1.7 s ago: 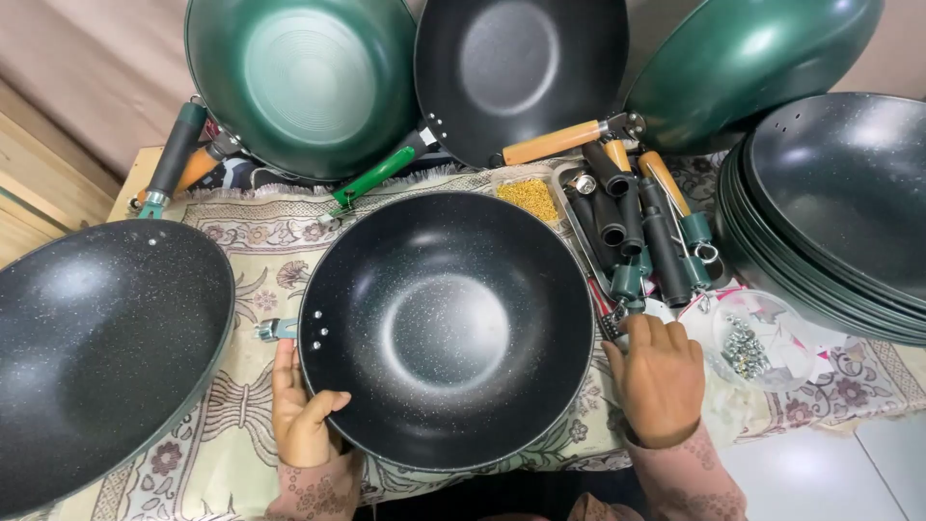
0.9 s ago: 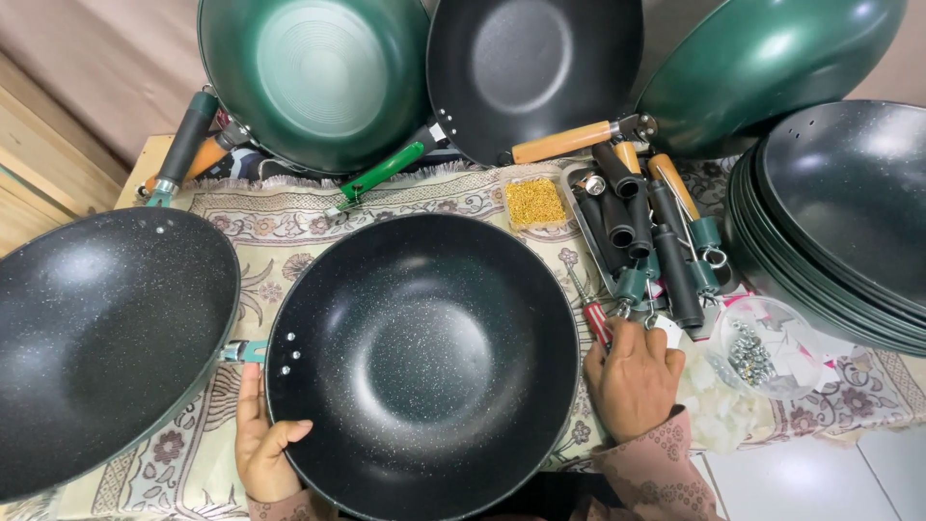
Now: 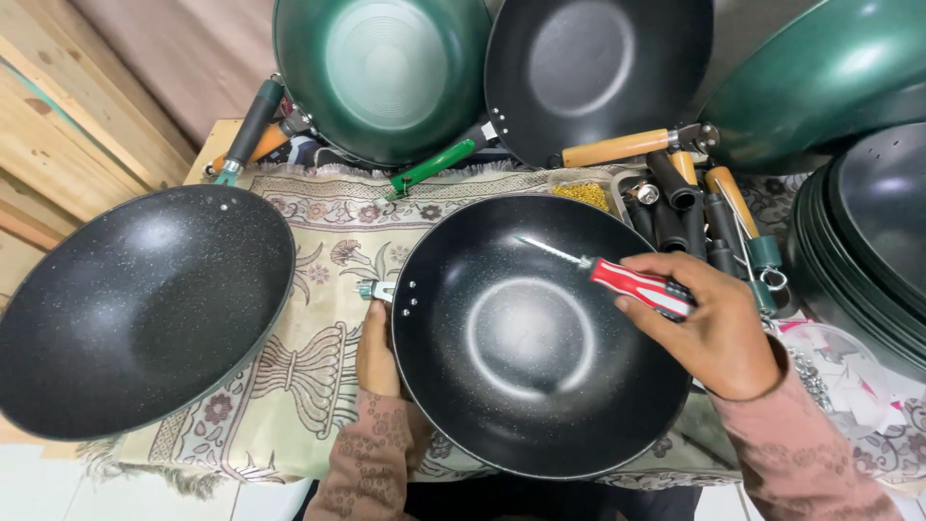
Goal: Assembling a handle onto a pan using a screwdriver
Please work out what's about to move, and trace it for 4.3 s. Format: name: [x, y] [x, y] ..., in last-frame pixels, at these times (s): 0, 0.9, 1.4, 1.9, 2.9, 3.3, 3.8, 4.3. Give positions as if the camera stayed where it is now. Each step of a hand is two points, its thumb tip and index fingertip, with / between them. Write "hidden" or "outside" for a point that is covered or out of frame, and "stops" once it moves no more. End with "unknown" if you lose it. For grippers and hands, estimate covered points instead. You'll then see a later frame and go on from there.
screwdriver with American flag handle: [625, 281] [482, 281] [482, 283] [484, 297] [483, 292] [479, 296] [478, 288] [481, 285]
left hand: [370, 307]/[394, 298] [358, 306]/[371, 283] [368, 308]/[385, 295] [367, 304]/[383, 283] [371, 297]/[393, 285] stops
right hand: [626, 311]/[629, 270] [492, 293]/[488, 272] [490, 297]/[485, 275] [505, 319]/[494, 287] [501, 303]/[495, 282] [499, 318]/[489, 287] [501, 297]/[502, 271] [524, 298]/[518, 265]

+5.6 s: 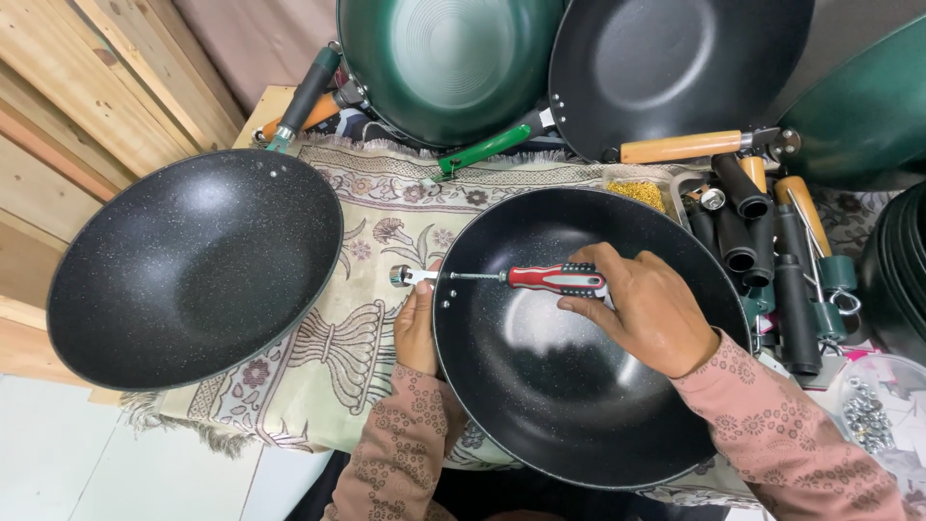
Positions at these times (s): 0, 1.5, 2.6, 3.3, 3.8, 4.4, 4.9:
screwdriver with American flag handle: [535, 278] [538, 296] stops
left hand: [420, 278]/[441, 271] [418, 282]/[432, 265] [417, 283]/[433, 265] [431, 299]/[435, 289] [443, 300]/[438, 292] stops
right hand: [575, 301]/[578, 261] [566, 311]/[571, 286] [587, 320]/[580, 278] [581, 313]/[576, 274] [586, 308]/[594, 286] [587, 311]/[594, 278] [584, 293]/[601, 307]

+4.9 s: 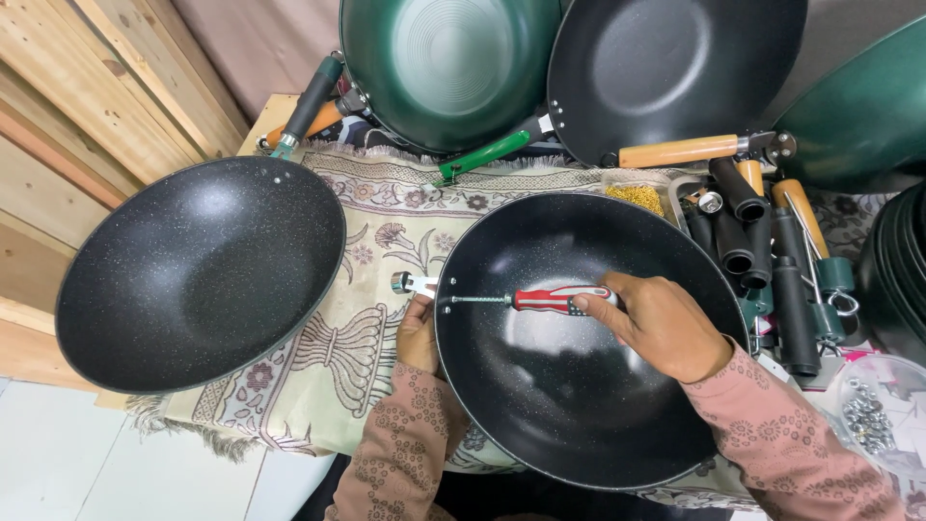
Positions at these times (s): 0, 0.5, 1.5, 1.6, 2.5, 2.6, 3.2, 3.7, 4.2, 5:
right hand: [584, 295]/[601, 310] [581, 318]/[576, 285] [575, 318]/[569, 292] [574, 318]/[568, 291] [582, 307]/[581, 273] [585, 302]/[584, 265] [584, 302]/[570, 283] [586, 287]/[575, 278] [581, 313]/[576, 280] [581, 314]/[585, 299]

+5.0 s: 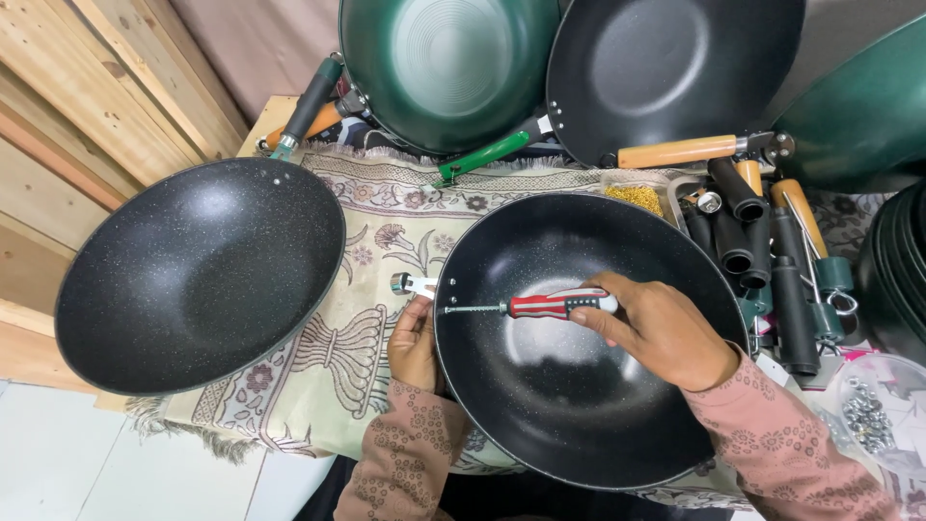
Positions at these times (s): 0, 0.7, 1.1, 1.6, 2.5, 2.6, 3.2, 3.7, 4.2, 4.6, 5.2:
screwdriver with American flag handle: [535, 307] [536, 305] [535, 302] [534, 300] [534, 303] [534, 303] [536, 310] [535, 308] [533, 313] [555, 309] [539, 292]
right hand: [580, 314]/[583, 298] [578, 300]/[589, 308] [589, 321]/[578, 281] [583, 307]/[579, 268] [586, 318]/[582, 281] [586, 315]/[585, 285] [584, 305]/[599, 323] [570, 325]/[570, 300] [569, 316]/[564, 303] [583, 319]/[579, 296] [568, 306]/[564, 285]

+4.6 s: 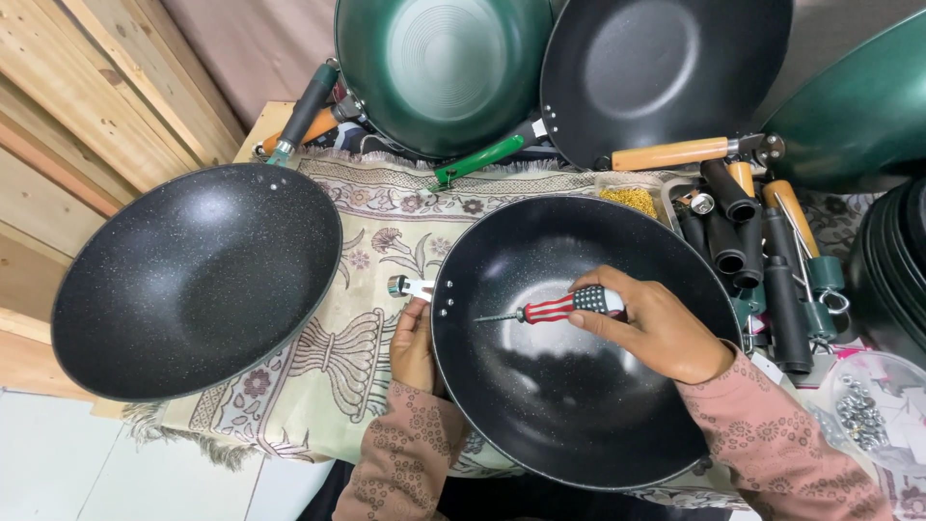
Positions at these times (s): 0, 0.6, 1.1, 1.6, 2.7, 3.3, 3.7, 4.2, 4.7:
screwdriver with American flag handle: [550, 310] [533, 292] [532, 295] [529, 299] [531, 297] [531, 296] [531, 299] [530, 305] [537, 296]
right hand: [578, 319]/[573, 296] [562, 306]/[559, 285] [564, 310]/[561, 285] [571, 323]/[569, 278] [573, 313]/[578, 285] [583, 315]/[578, 278] [577, 302]/[588, 299] [568, 312]/[572, 297] [574, 298]/[576, 288]

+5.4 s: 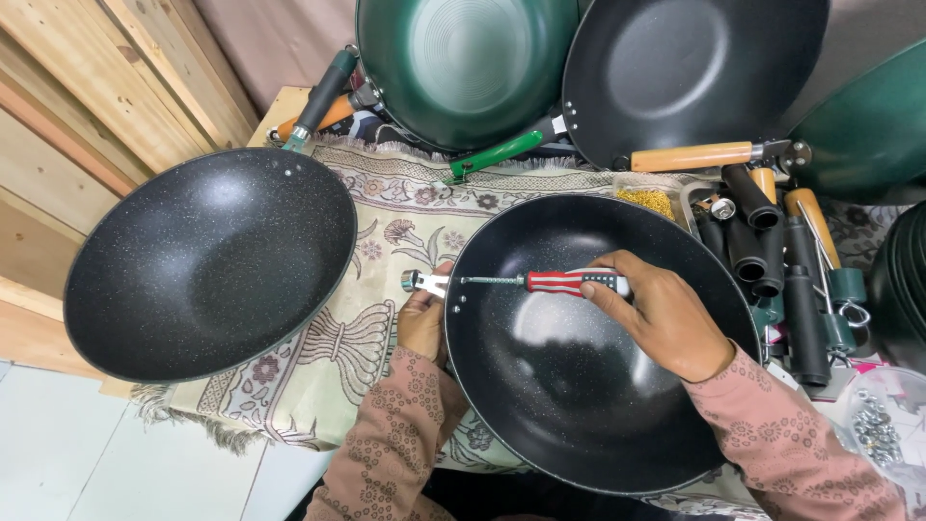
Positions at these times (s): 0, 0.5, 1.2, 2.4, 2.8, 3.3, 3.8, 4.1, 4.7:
right hand: [591, 285]/[592, 275] [588, 299]/[588, 271] [588, 311]/[596, 272] [585, 294]/[594, 291] [590, 320]/[590, 281] [591, 304]/[589, 289] [581, 315]/[582, 292] [582, 304]/[583, 292] [577, 312]/[580, 303]

